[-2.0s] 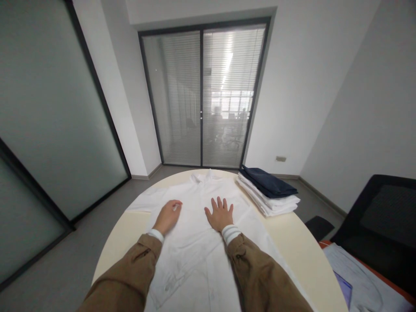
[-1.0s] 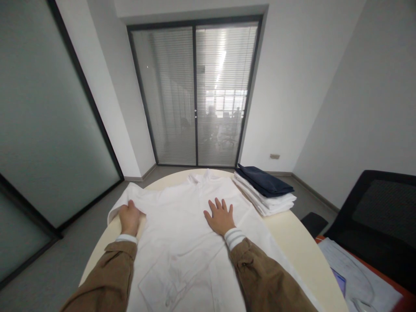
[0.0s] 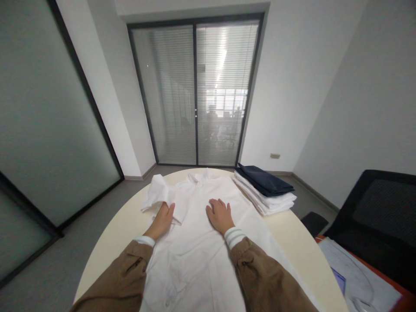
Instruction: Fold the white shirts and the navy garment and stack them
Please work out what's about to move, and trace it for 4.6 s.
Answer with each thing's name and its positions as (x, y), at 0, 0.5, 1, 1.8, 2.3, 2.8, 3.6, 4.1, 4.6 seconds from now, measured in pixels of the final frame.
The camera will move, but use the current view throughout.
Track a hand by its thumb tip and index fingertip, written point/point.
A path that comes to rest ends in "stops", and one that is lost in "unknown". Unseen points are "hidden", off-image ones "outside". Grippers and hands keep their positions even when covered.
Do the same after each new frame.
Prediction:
white button-up shirt: (199, 234) (202, 234) (200, 234) (202, 237) (202, 239) (199, 235) (189, 229) (192, 232) (198, 232)
left hand: (174, 205)/(177, 206) (189, 231)/(203, 230) (167, 213)/(171, 208) (165, 217)/(169, 210) (162, 215)/(166, 205) (157, 210)/(161, 204) (163, 205)/(165, 202) (156, 208)/(161, 200) (157, 211)/(162, 203)
right hand: (208, 207)/(209, 202) (210, 197)/(207, 194) (223, 197)/(215, 189) (242, 198)/(240, 207) (250, 218)/(250, 220) (208, 203)/(209, 199) (182, 174)/(183, 178) (185, 203)/(186, 191) (204, 210)/(211, 198)

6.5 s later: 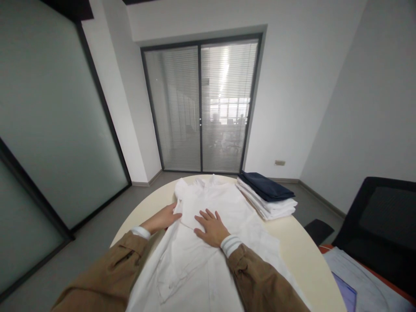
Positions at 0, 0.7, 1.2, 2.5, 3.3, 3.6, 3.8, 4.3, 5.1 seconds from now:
white button-up shirt: (208, 239) (217, 239) (218, 240) (219, 239) (214, 233) (211, 229) (210, 226) (212, 227) (211, 224)
left hand: (184, 215)/(186, 207) (200, 242)/(198, 231) (193, 279)/(204, 279) (220, 278)/(219, 276) (201, 226)/(201, 212) (201, 224)/(201, 211) (201, 223)/(200, 210) unknown
right hand: (195, 231)/(195, 217) (205, 218)/(204, 205) (208, 216)/(200, 212) (210, 225)/(205, 224) (202, 201)/(201, 201) (191, 186)/(190, 184) (186, 187)/(188, 184) (195, 187)/(195, 182) (193, 181)/(191, 177)

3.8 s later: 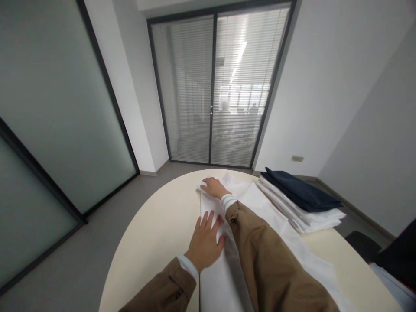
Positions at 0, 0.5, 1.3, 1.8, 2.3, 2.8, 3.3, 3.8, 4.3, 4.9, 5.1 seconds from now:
white button-up shirt: (230, 234) (231, 233) (230, 231) (232, 236) (239, 249) (239, 249) (243, 258) (246, 260) stops
right hand: (201, 186)/(203, 182) (211, 185)/(210, 179) (208, 179)/(206, 174) (204, 192)/(202, 187) (230, 212)/(227, 203) (253, 242)/(250, 219) unknown

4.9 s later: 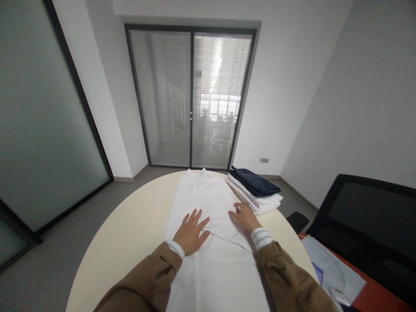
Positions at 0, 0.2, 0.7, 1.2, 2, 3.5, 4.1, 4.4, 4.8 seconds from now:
white button-up shirt: (210, 236) (210, 236) (210, 236) (202, 235) (202, 234) (198, 237) stops
left hand: (209, 232)/(209, 219) (208, 232)/(210, 219) (208, 232)/(211, 222) (195, 220)/(198, 208) (194, 219)/(197, 210) (192, 230)/(196, 232) (195, 232)/(199, 234) (194, 235)/(198, 232) (195, 234)/(204, 230)
right hand: (230, 213)/(234, 205) (234, 210)/(235, 203) (226, 212)/(221, 200) (204, 216)/(202, 205) (201, 218)/(199, 206) (200, 226)/(200, 227) (200, 229)/(198, 226) (202, 235)/(198, 229) (205, 266)/(198, 260)

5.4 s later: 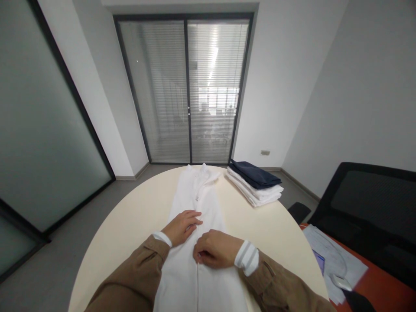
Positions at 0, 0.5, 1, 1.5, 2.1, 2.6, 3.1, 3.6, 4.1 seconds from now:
white button-up shirt: (198, 231) (198, 232) (199, 232) (200, 223) (200, 212) stops
left hand: (195, 227)/(203, 224) (196, 241)/(203, 232) (201, 236)/(209, 222) (199, 232)/(209, 216) (198, 230)/(208, 210) (197, 228)/(207, 209) (198, 219)/(201, 204) (198, 222)/(202, 206) (198, 222)/(201, 206)
right hand: (204, 259)/(200, 264) (202, 294)/(201, 278) (207, 268)/(203, 263) (226, 184)/(225, 180) (218, 169)/(218, 174) (209, 178)/(208, 172) unknown

